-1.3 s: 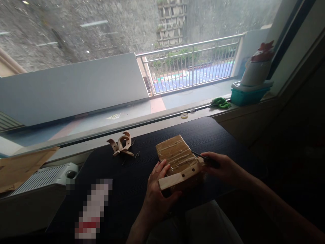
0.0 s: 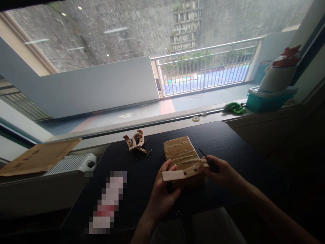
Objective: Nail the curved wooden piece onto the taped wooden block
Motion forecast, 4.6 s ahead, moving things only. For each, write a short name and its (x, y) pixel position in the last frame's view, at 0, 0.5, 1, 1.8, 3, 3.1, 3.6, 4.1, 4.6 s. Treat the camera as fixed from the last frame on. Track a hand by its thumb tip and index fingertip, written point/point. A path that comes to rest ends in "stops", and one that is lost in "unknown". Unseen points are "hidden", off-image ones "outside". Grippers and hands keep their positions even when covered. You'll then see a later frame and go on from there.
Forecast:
black-handled screwdriver: (207, 159) (210, 163) (195, 168) (194, 170) (196, 169) (196, 168) (196, 167) (195, 168) (196, 165)
curved wooden piece with two holes: (185, 174) (185, 174) (195, 173) (196, 174) (197, 173) stops
left hand: (179, 187)/(176, 167) (175, 185)/(161, 160) (194, 172)/(193, 179) (195, 173)/(194, 174) (194, 173)/(192, 178) stops
right hand: (204, 170)/(201, 164) (219, 166)/(208, 163) (203, 165)/(206, 171) (202, 169)/(200, 171) (203, 164)/(201, 167) (202, 163)/(201, 168) (204, 162)/(203, 165) (199, 165)/(198, 169) (203, 162)/(204, 166)

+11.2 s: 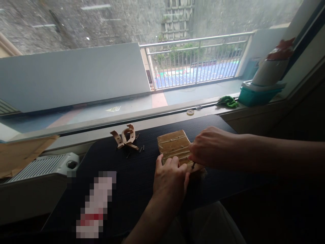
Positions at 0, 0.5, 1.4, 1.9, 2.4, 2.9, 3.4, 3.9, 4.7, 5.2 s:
black-handled screwdriver: (194, 163) (194, 165) (195, 162) (195, 162) (194, 164) (202, 139) (203, 158) (205, 159) (202, 145) (202, 145)
curved wooden piece with two holes: (190, 168) (191, 168) (191, 168) (191, 168) (190, 168) (184, 169) (179, 171) (180, 172) stops
left hand: (187, 172)/(187, 173) (188, 172)/(188, 173) (188, 172)/(187, 172) (187, 172)/(187, 173) (187, 172)/(187, 173) (179, 176)/(174, 152) (175, 185)/(168, 161) (172, 193)/(164, 162) (130, 156)/(126, 155) (136, 167)/(139, 167)
right hand: (199, 156)/(204, 159) (198, 157)/(202, 162) (202, 159)/(202, 163) (201, 159)/(201, 161) (202, 162)/(204, 163) (208, 138)/(217, 145) (202, 168)/(197, 158) (207, 167)/(201, 154) (203, 150)/(199, 149) unknown

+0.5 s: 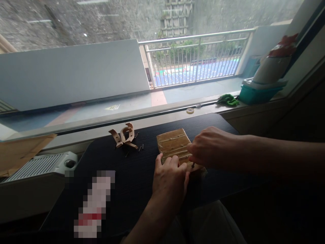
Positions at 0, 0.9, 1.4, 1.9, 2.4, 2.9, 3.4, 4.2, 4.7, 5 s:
black-handled screwdriver: (193, 164) (195, 162) (195, 161) (194, 163) (203, 138) (203, 157) (205, 158) (202, 143) stops
curved wooden piece with two holes: (190, 167) (191, 167) (191, 167) (190, 168) (184, 169) (179, 171) (180, 171) stops
small metal screw: hidden hidden hidden hidden hidden hidden hidden hidden (139, 163) (169, 171)
left hand: (187, 171)/(187, 172) (187, 171)/(187, 172) (187, 171)/(187, 172) (187, 171)/(187, 172) (179, 176)/(174, 151) (174, 184)/(167, 161) (172, 192)/(163, 161) (129, 155)/(125, 154) (135, 167)/(138, 167) (163, 172)/(168, 173)
right hand: (198, 157)/(202, 161) (202, 159)/(202, 162) (202, 158)/(201, 160) (202, 161)/(204, 162) (209, 137)/(218, 144) (202, 167)/(197, 157) (207, 166)/(201, 153) (203, 148)/(199, 148) unknown

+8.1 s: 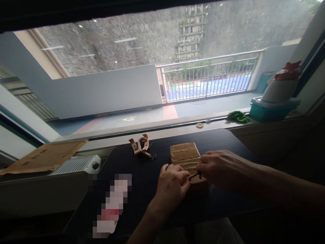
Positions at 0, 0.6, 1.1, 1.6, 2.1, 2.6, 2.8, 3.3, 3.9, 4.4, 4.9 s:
black-handled screwdriver: (198, 174) (197, 174) (194, 174) (194, 175) (194, 175) (192, 175) (192, 176) (191, 174) (190, 170) (189, 170) (188, 167)
right hand: (206, 173)/(207, 178) (205, 172)/(206, 179) (203, 172)/(202, 179) (203, 172)/(204, 178) (201, 172)/(202, 178) (199, 174)/(201, 179) (199, 173)/(202, 179) (195, 171)/(196, 176) (196, 166)/(196, 170) stops

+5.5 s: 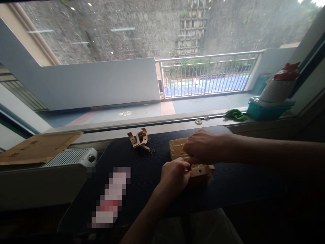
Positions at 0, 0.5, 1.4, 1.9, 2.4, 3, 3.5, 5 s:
right hand: (192, 158)/(200, 160) (194, 158)/(202, 163) (193, 161)/(197, 169) (194, 163)/(195, 170) (196, 157)/(198, 166) (189, 164)/(197, 168) (195, 163)/(198, 172) (197, 163)/(198, 169)

